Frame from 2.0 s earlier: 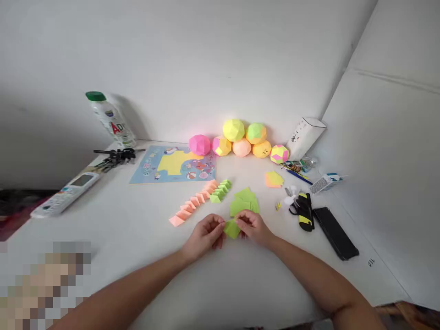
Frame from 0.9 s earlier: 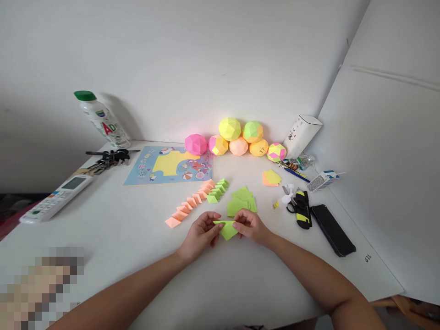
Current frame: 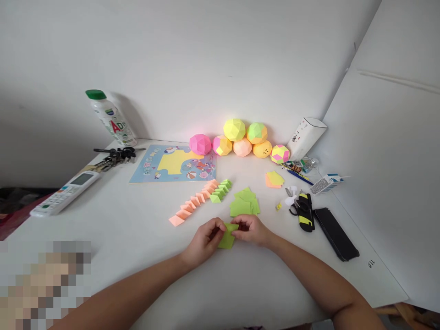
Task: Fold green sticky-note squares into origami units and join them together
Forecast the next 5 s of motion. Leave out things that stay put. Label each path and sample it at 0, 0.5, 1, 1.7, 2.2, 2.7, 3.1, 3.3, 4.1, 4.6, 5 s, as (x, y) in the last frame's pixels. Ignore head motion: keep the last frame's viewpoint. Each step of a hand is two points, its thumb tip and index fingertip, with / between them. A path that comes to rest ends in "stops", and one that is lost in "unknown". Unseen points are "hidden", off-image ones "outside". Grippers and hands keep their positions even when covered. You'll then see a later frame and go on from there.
left hand: (224, 229)/(223, 232) (226, 232)/(232, 219) (228, 232)/(233, 220) (229, 231)/(237, 226) (229, 231)/(232, 237) (229, 232)/(230, 239) (229, 232)/(229, 241) (228, 233)/(224, 245) (228, 234)/(218, 244) stops
right hand: (232, 234)/(230, 229) (235, 231)/(237, 231) (235, 227)/(241, 230) (235, 228)/(234, 223) (236, 228)/(236, 226) (236, 226)/(236, 225) (236, 225)/(237, 225) (237, 226)/(237, 224) (236, 228)/(236, 226) stops

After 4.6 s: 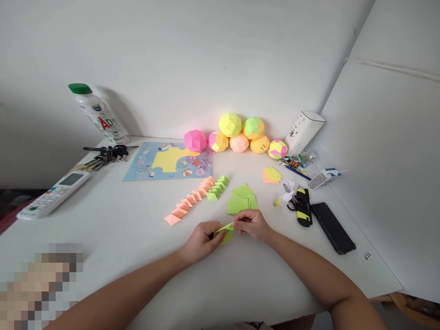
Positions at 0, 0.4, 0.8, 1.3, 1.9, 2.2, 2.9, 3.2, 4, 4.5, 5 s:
left hand: (226, 231)/(219, 243) (225, 232)/(216, 244) (226, 230)/(212, 241) (224, 231)/(215, 242) (225, 232)/(215, 244) (225, 232)/(215, 244) (226, 228)/(225, 235) (226, 227)/(227, 234) (226, 224)/(224, 228) (226, 222)/(224, 230) (222, 223)/(224, 230)
right hand: (233, 225)/(233, 223) (234, 224)/(235, 226) (239, 212)/(240, 217) (233, 226)/(234, 226) (234, 225)/(236, 226) (235, 224)/(237, 226) (234, 223)/(235, 225) (231, 227)/(231, 226) stops

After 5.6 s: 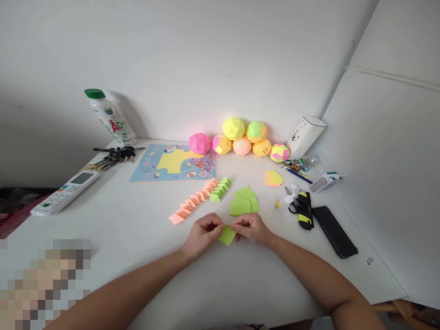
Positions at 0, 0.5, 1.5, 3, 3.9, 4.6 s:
green sticky-note square: (227, 235) (228, 236) (229, 225) (228, 229) (228, 231) (227, 227)
left hand: (223, 225)/(221, 231) (227, 229)/(225, 234) (225, 220)/(227, 219) (226, 225)/(230, 216) stops
right hand: (233, 228)/(232, 231) (233, 229)/(235, 230) (237, 218)/(233, 218) (234, 223)/(230, 217) (234, 226)/(230, 220) (235, 225)/(232, 220)

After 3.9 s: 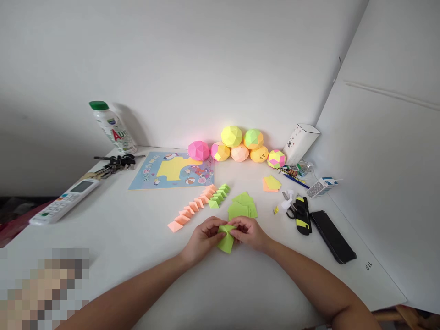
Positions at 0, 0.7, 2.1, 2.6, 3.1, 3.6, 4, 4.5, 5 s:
left hand: (226, 233)/(227, 226) (225, 234)/(228, 223) (226, 233)/(227, 226) (226, 233)/(226, 226) (227, 232)/(229, 232) (227, 231)/(230, 234) (226, 230)/(228, 235) (226, 233)/(227, 242) (228, 234)/(223, 250)
right hand: (232, 232)/(228, 227) (233, 232)/(230, 226) (231, 233)/(228, 229) (229, 235)/(225, 234) (229, 234)/(226, 230) (230, 231)/(227, 226) (229, 230)/(228, 229) (229, 234)/(231, 236) (231, 235)/(231, 240)

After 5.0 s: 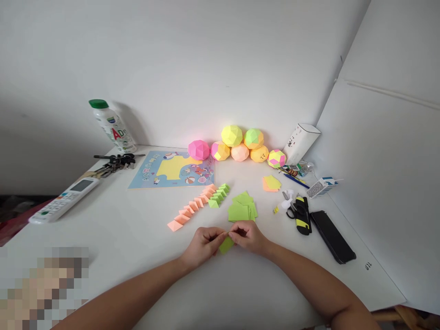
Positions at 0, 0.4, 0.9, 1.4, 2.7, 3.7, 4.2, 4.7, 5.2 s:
green sticky-note square: (226, 243) (231, 243) (229, 243) (229, 246) (228, 236) (229, 234) (230, 236) (232, 237) (228, 236)
left hand: (228, 234)/(222, 249) (228, 232)/(219, 247) (228, 233)/(226, 234) (230, 233)/(223, 239) (227, 230)/(219, 237) (226, 233)/(218, 240) unknown

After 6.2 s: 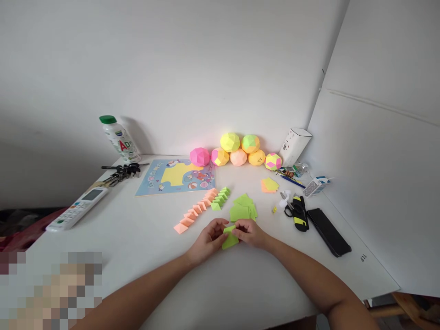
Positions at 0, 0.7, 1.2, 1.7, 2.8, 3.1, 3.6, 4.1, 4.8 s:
green sticky-note square: (230, 236) (227, 230) (229, 229) (232, 228) (232, 224) (231, 224) (231, 225) (233, 222) (229, 223)
left hand: (229, 231)/(227, 227) (228, 234)/(228, 224) (227, 232)/(230, 222) (232, 225)/(229, 218) (232, 226)/(233, 219) (227, 222)/(225, 212) (230, 226)/(228, 217) (217, 216)/(222, 215) (228, 220)/(228, 223)
right hand: (233, 231)/(237, 235) (233, 230)/(235, 233) (235, 229)/(237, 233) (236, 224)/(240, 228) (237, 223)/(237, 225) (235, 225)/(242, 229) (235, 226)/(242, 231) (237, 224)/(235, 225) (235, 232)/(232, 228)

